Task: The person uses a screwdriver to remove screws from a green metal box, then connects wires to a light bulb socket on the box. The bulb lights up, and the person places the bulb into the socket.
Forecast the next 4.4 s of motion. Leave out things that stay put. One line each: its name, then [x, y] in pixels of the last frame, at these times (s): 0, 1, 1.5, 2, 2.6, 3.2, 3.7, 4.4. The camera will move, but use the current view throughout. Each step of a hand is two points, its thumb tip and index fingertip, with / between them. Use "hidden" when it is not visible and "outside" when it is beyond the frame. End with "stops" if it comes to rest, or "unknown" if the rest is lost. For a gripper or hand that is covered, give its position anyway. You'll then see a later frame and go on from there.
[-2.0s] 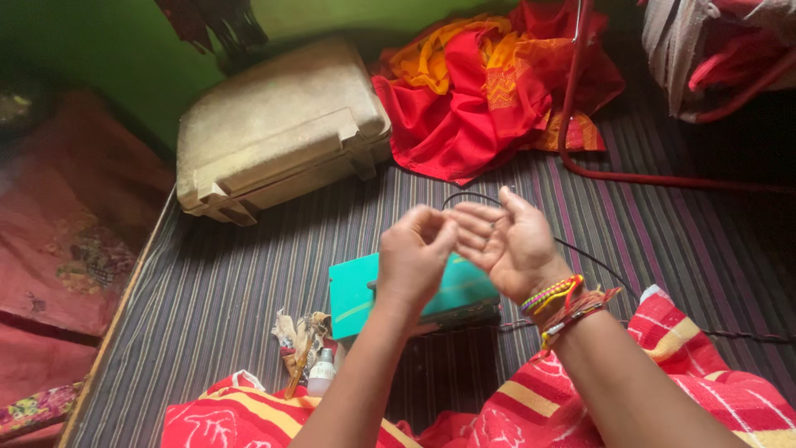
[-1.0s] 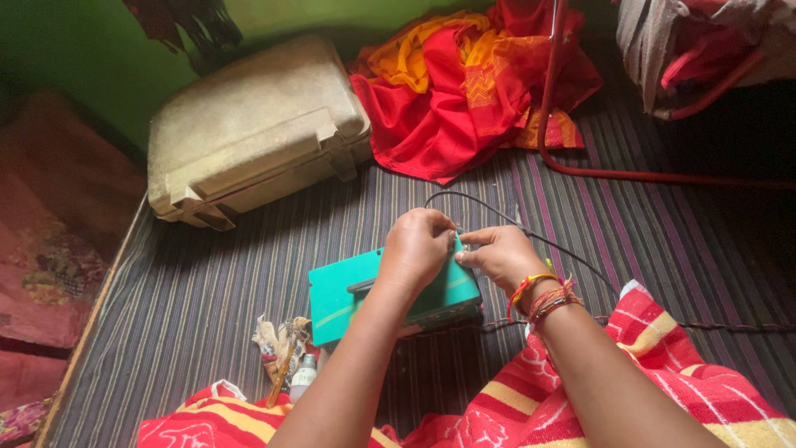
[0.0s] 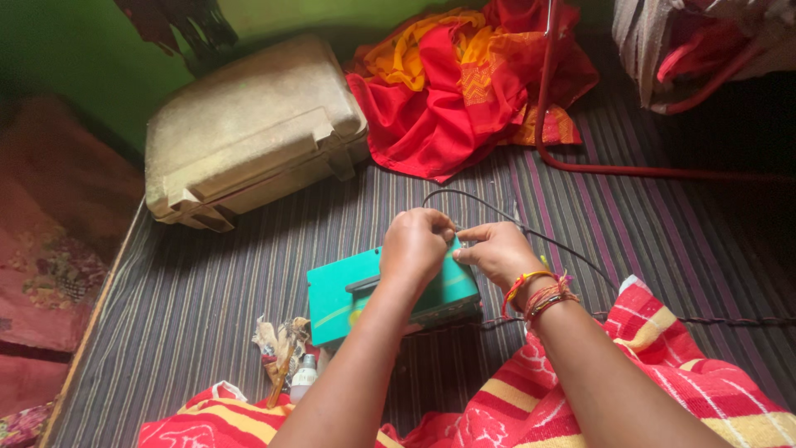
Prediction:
left hand: [450, 232]/[450, 228] [453, 231]/[448, 228] [446, 240]/[452, 230] [450, 236]/[449, 231] [451, 234]/[443, 234] [451, 236]/[448, 235] [450, 242]/[444, 230] [269, 371]/[268, 370]
right hand: [455, 255]/[454, 239] [455, 254]/[454, 238] [456, 254]/[455, 237] [455, 254]/[454, 239] [454, 253]/[451, 239] [452, 255]/[453, 238] [455, 253]/[454, 238] [401, 404]/[399, 418]

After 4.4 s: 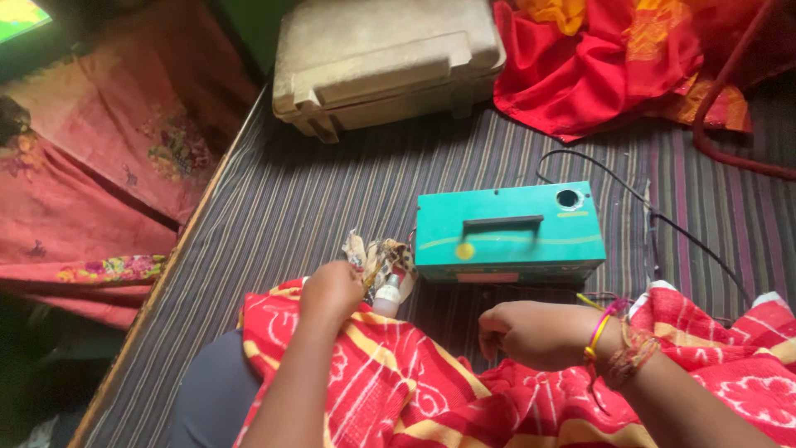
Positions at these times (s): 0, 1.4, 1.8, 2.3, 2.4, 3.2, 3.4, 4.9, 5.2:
small yellow screwdriver: hidden [380, 173] [384, 170] [388, 169] [388, 169] [389, 171] [400, 165] [385, 159] [391, 175]
left hand: [359, 278]/[356, 278] [392, 178]/[380, 150] [393, 177]/[381, 148] [404, 177]/[387, 148] [406, 176]/[390, 147] [404, 169]/[401, 148] [403, 172]/[408, 153] [391, 169]/[395, 143] [392, 163]/[395, 156]
right hand: [497, 344]/[490, 355] [424, 216]/[444, 212] stops

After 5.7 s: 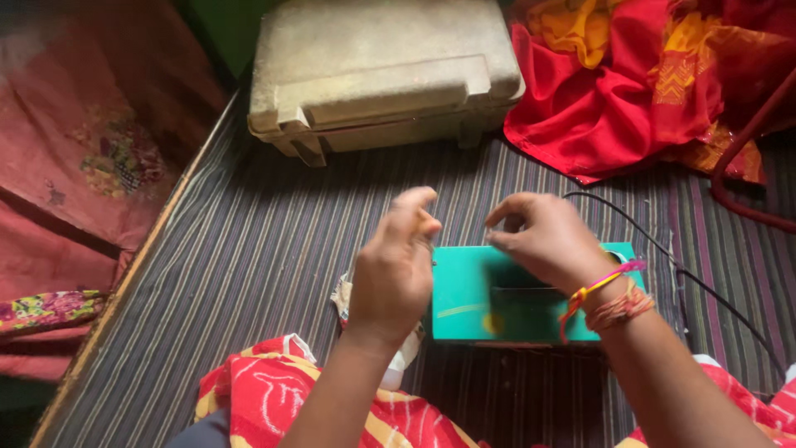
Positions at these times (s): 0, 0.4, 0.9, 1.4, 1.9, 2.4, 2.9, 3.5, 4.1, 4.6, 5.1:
small yellow screwdriver: [434, 243] [441, 244] [452, 246] [485, 222] [498, 229] [539, 235] [552, 221] [550, 228] [557, 232] [548, 234] [536, 233]
left hand: [427, 233]/[426, 198] [443, 234]/[436, 225] [447, 230]/[440, 224] [476, 214]/[467, 191] [500, 223]/[487, 198] [553, 239]/[551, 215] [555, 224]/[575, 193] [551, 230]/[583, 193] [554, 221]/[584, 185] [539, 220]/[552, 184] [533, 223]/[532, 192]
right hand: [489, 241]/[491, 228] [532, 231]/[533, 216] [562, 272]/[561, 267] [530, 253]/[535, 247] stops

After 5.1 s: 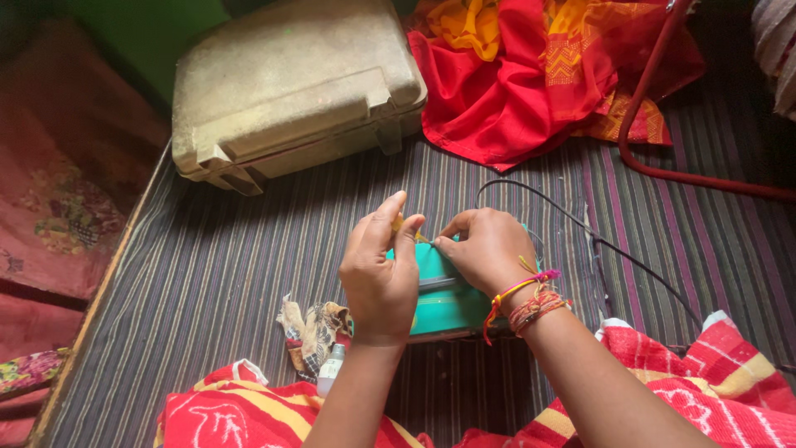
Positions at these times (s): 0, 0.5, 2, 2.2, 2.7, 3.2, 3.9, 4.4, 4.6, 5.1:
small yellow screwdriver: [410, 231] [412, 232] [421, 218] [430, 231] [427, 231] [425, 231] [424, 229] [375, 250] [425, 243] [506, 210]
left hand: [407, 223]/[399, 194] [406, 225]/[401, 194] [428, 208]/[432, 186] [425, 218]/[433, 185] [429, 218]/[439, 182] [419, 219]/[435, 205] [408, 231]/[429, 221] [357, 221]/[352, 221] [401, 216]/[399, 208] [510, 209]/[493, 184]
right hand: [436, 243]/[447, 238] [437, 242]/[446, 239] [440, 243]/[448, 238] [438, 242]/[448, 238] [439, 243]/[447, 238] [438, 244]/[446, 237] [439, 245]/[447, 236] [518, 204]/[509, 197] [550, 248]/[539, 240] [524, 243]/[516, 235]

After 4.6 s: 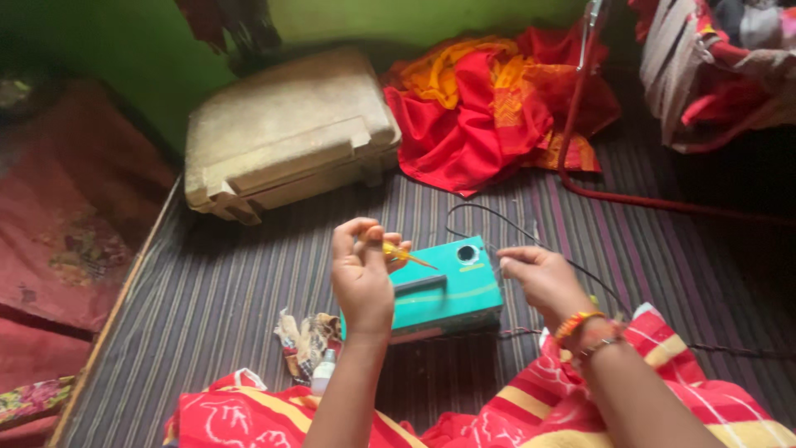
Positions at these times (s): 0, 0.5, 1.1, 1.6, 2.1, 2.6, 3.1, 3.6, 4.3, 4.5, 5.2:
small yellow screwdriver: [397, 253] [460, 226] [467, 228] [470, 227] [476, 229] [484, 233] [491, 237] [492, 232] [478, 228] [490, 230] [490, 234]
left hand: [377, 231]/[376, 226] [464, 225]/[449, 205] [470, 235]/[463, 208] [473, 233]/[467, 209] [477, 235]/[477, 212] [486, 234]/[509, 199] [491, 226]/[508, 197] [494, 222]/[507, 196] [503, 216]/[509, 196] [489, 217]/[503, 201] [486, 229]/[509, 214]
right hand: [504, 261]/[496, 255] [485, 259]/[479, 253] stops

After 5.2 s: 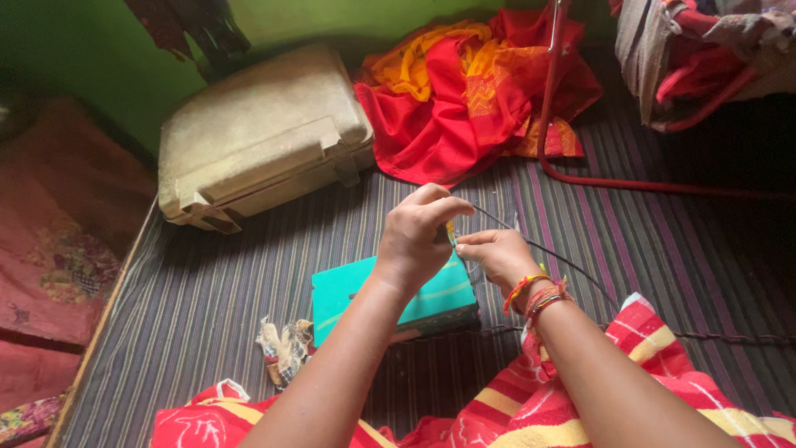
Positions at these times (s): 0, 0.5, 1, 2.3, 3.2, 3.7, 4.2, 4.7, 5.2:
green metal box with handle: [396, 295] [396, 295] [391, 291] [386, 319] [392, 289] [417, 286] stops
small yellow screwdriver: [450, 229] hidden hidden hidden hidden [323, 293] [277, 323] [261, 324] [281, 321]
left hand: [447, 224]/[467, 208] [459, 210]/[484, 164] [341, 357]/[307, 303] [330, 311]/[325, 325] [281, 280]/[284, 290] [326, 316]/[327, 302] [286, 302]/[292, 294] [270, 301]/[279, 300] [289, 302]/[293, 306]
right hand: [459, 249]/[456, 243] [459, 248]/[454, 249] [463, 238]/[460, 247] [462, 231]/[458, 292] [482, 213]/[478, 214] [348, 306]/[342, 284] [363, 299]/[352, 277] [311, 283]/[330, 273] [319, 279]/[334, 268]

